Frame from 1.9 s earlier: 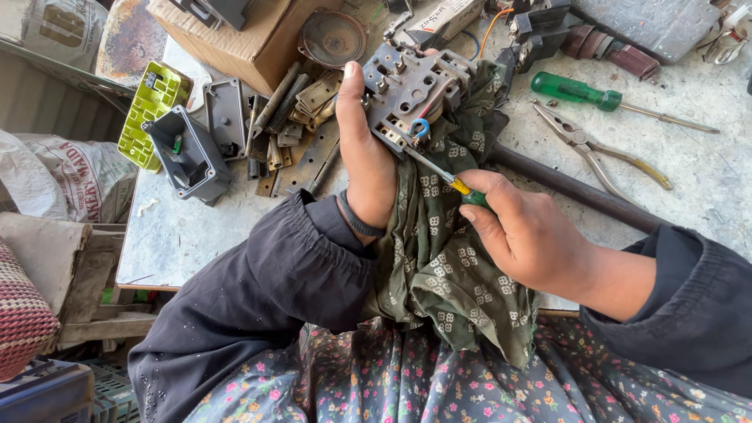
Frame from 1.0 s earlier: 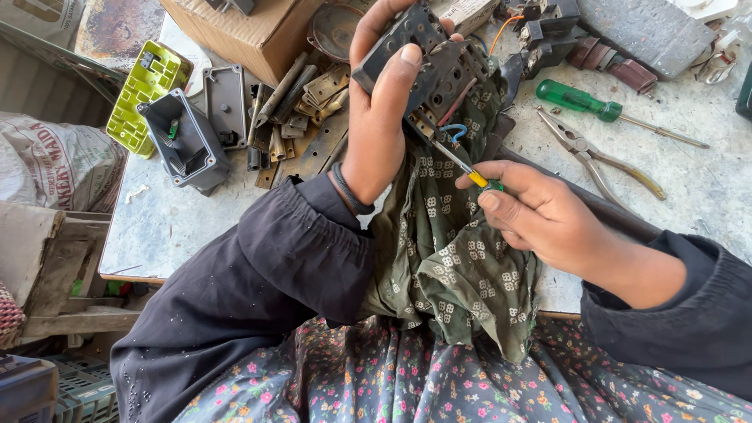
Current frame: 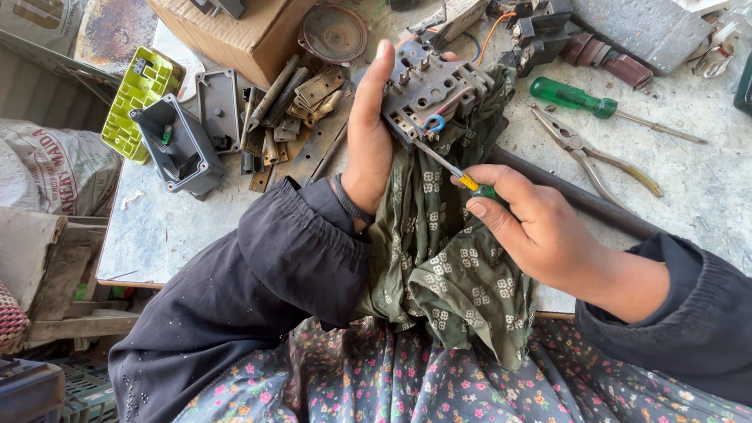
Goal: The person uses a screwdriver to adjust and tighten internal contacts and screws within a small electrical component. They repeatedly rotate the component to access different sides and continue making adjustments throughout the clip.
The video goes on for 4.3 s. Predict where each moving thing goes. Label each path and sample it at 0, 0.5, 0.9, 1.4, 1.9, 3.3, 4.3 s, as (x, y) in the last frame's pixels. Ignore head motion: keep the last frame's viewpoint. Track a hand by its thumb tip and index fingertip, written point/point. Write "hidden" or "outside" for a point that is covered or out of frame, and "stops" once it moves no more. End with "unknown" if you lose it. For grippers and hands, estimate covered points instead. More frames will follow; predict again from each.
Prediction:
dark grey electrical switch block: (429, 89) (427, 88) (405, 73) (409, 66) (430, 71) (432, 99) (436, 87)
small green screwdriver with yellow collar: (469, 183) (467, 181) (471, 179) (481, 183) (478, 170) (481, 194) (489, 187)
green patterned cloth: (447, 241) (450, 240) (453, 235) (447, 242) (447, 237) (442, 256) (465, 242)
left hand: (378, 45)/(435, 40) (361, 58)/(412, 40) (426, 69)/(382, 17) (446, 96)/(407, 7) (416, 51)/(420, 3) (468, 127)/(435, 46) (354, 33)/(446, 22)
right hand: (473, 204)/(468, 174) (468, 201)/(465, 171) (476, 199)/(455, 165) (497, 203)/(462, 174) (484, 192)/(472, 155) (496, 207)/(460, 180) (491, 209)/(474, 165)

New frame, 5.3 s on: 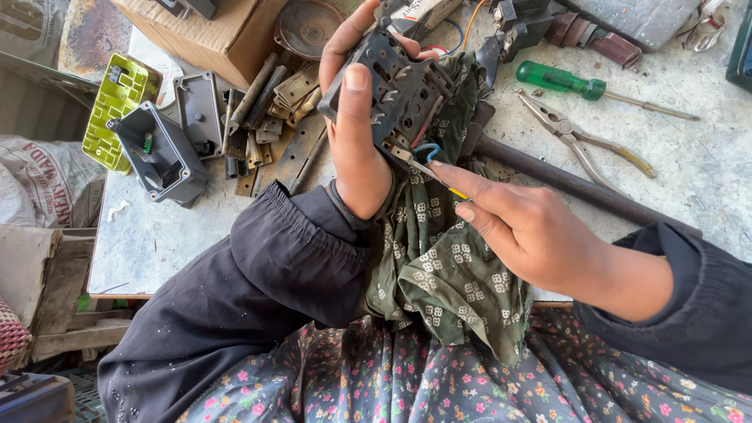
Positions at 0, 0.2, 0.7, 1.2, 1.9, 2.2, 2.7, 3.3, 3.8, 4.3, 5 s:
dark grey electrical switch block: (397, 92) (400, 85) (390, 84) (411, 85) (401, 92) (404, 89) (408, 89) (410, 91) (414, 84) (412, 88) (409, 89)
small green screwdriver with yellow collar: (458, 193) (463, 179) (466, 178) (474, 180) (480, 174) stops
green patterned cloth: (444, 241) (440, 240) (432, 246) (435, 261) (433, 245) (435, 241) (440, 237) (436, 240) (439, 233) (437, 236) (428, 231)
tiny metal contact clip: (401, 154) (400, 140) hidden hidden (558, 45) outside outside hidden hidden hidden (557, 103)
left hand: (350, 74)/(368, 20) (339, 55)/(375, 16) (342, 44)/(360, 17) (437, 90)/(412, 32) (361, 45)/(383, 18) (366, 45)/(386, 13) (374, 44)/(395, 11) (378, 44)/(398, 12) (376, 45)/(397, 12) (375, 41)/(398, 18) (374, 43)/(396, 22)
right hand: (459, 213)/(437, 179) (468, 197)/(440, 155) (452, 184)/(447, 150) (437, 176)/(439, 134) (584, 57)/(572, 52) outside outside/(644, 1) (676, 0)/outside (673, 4)/(670, 2) (689, 5)/(682, 0) (585, 86)/(574, 88)

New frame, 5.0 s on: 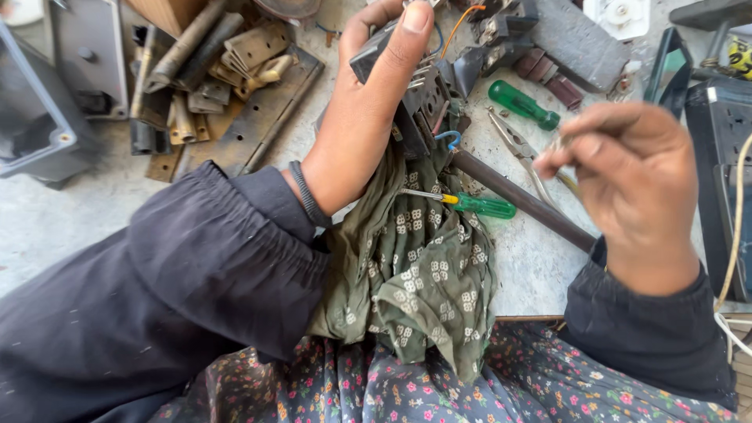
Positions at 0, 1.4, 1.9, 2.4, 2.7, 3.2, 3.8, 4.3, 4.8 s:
dark grey electrical switch block: (417, 94) (408, 85) (410, 72) (402, 69) (400, 62) (429, 79) (421, 73) (408, 66) (404, 61)
small green screwdriver with yellow collar: (451, 200) (451, 200) (451, 200) (451, 200) (451, 200) (460, 201) (464, 172) (443, 181) (434, 184)
green patterned cloth: (417, 261) (407, 241) (396, 262) (398, 264) (402, 253) (446, 234) (430, 229) stops
tiny metal contact clip: (557, 145) (519, 168) hidden hidden hidden hidden hidden hidden hidden
left hand: (407, 28)/(407, 9) (402, 21)/(407, 1) (408, 8)/outside outside outside outside outside/(435, 4) outside/(415, 3) outside/(417, 1)
right hand: (586, 135)/(578, 135) (544, 156)/(535, 153) (501, 13)/(495, 7) unknown

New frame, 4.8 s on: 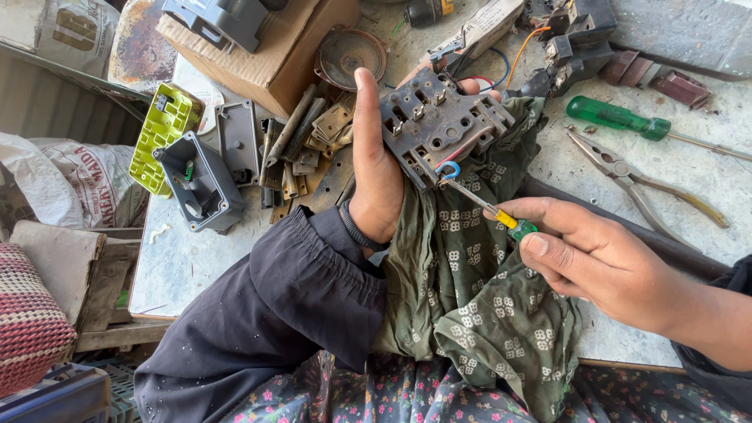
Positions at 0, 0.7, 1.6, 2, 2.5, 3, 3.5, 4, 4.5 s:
dark grey electrical switch block: (439, 123) (428, 132) (443, 135) (451, 134) (452, 136) stops
small green screwdriver with yellow collar: (506, 220) (508, 223) (498, 232) (500, 236) (498, 239) (501, 237) (509, 237) (504, 241) (503, 240)
green patterned cloth: (479, 270) (490, 268) (488, 272) (499, 266) (496, 269) stops
left hand: (355, 75)/(443, 70) (383, 102)/(408, 60) (389, 96)/(451, 79) (404, 99)/(459, 84) (401, 101)/(454, 90) (402, 100)/(457, 89) (400, 96)/(456, 86) (401, 95)/(459, 86) (405, 96)/(460, 79)
right hand: (537, 240)/(499, 216) (512, 253)/(492, 203) (503, 257)/(479, 222) (506, 263)/(480, 227) (503, 264)/(480, 228) (506, 261)/(482, 226) (514, 266)/(491, 224) (510, 275)/(491, 229) (505, 271)/(486, 224)

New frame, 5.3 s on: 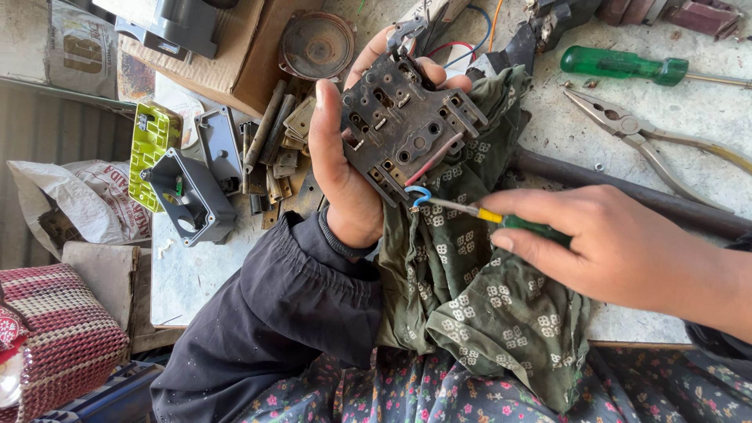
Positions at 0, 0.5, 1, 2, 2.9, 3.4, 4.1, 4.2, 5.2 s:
dark grey electrical switch block: (409, 125) (406, 120) (397, 119) (402, 142) (396, 146) (387, 130) (403, 158) (407, 165) (432, 152)
green patterned cloth: (474, 261) (473, 261) (476, 257) (461, 275) (443, 285) (449, 280) (443, 310) (443, 313) (444, 325)
left hand: (312, 88)/(396, 56) (312, 85)/(394, 55) (313, 102)/(367, 56) (341, 132)/(387, 79) (304, 140)/(383, 81) (283, 104)/(366, 71) (338, 207)/(406, 82) (346, 216)/(411, 85) (396, 186)/(443, 75)
right hand: (498, 242)/(482, 202) (498, 240)/(477, 200) (501, 237)/(473, 219) (499, 255)/(481, 205) (500, 255)/(486, 206) (503, 247)/(484, 207) (493, 243)/(475, 198) (491, 245)/(474, 201) (462, 203)/(464, 187)

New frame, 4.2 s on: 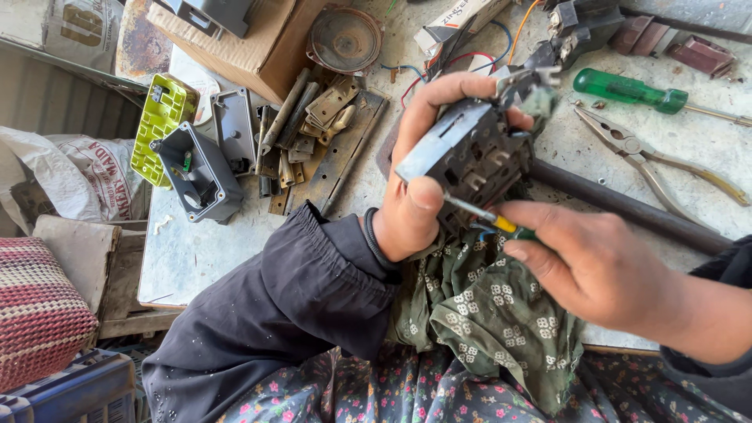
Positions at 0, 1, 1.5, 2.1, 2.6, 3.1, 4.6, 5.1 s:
dark grey electrical switch block: (470, 155) (489, 148) (499, 157) (503, 156) (510, 158) (512, 160) stops
small green screwdriver with yellow collar: (505, 224) (528, 203) (571, 206) (567, 214) (577, 211) (591, 199) (590, 211) (594, 215)
green patterned cloth: (488, 296) (476, 314) (462, 301) (461, 300) (463, 299) (464, 301) stops
left hand: (419, 188)/(474, 87) (464, 170)/(502, 84) (517, 199)/(511, 78) (516, 201)/(509, 78) (519, 207)/(514, 75) (521, 211)/(521, 82) (525, 218)/(530, 89) (527, 218)/(528, 88)
right hand: (512, 250)/(502, 207) (500, 203)/(513, 184) (533, 185)/(552, 172) (532, 183)/(549, 169) (537, 185)/(564, 175) (548, 175)/(569, 166) (552, 194)/(562, 176) (551, 192)/(563, 177)

